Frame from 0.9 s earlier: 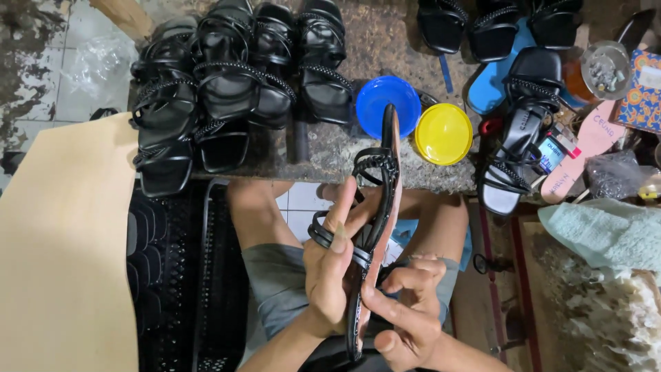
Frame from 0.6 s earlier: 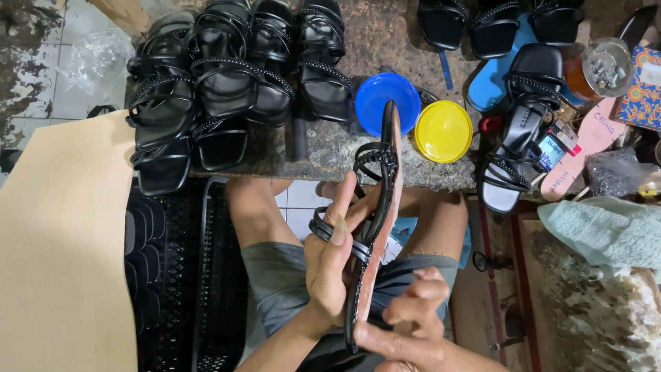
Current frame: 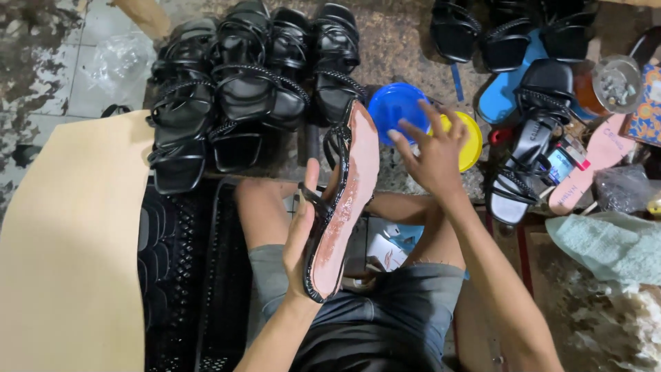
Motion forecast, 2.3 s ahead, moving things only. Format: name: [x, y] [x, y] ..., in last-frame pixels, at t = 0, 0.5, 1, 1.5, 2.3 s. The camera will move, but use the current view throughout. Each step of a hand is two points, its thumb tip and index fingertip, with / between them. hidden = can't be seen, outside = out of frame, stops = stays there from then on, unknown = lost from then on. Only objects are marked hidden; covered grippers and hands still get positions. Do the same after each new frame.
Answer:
black strappy sandal with pink sole: [343, 202] [371, 200] [380, 222] [393, 238] [397, 240]
left hand: [306, 206]/[310, 162] [335, 206]/[340, 160] [346, 215]/[353, 174] [349, 191]/[393, 161] [373, 213]/[390, 189]
right hand: [392, 140]/[400, 128] [395, 331]/[365, 280] [361, 363]/[354, 300] [374, 367]/[358, 304] [376, 347]/[366, 289]

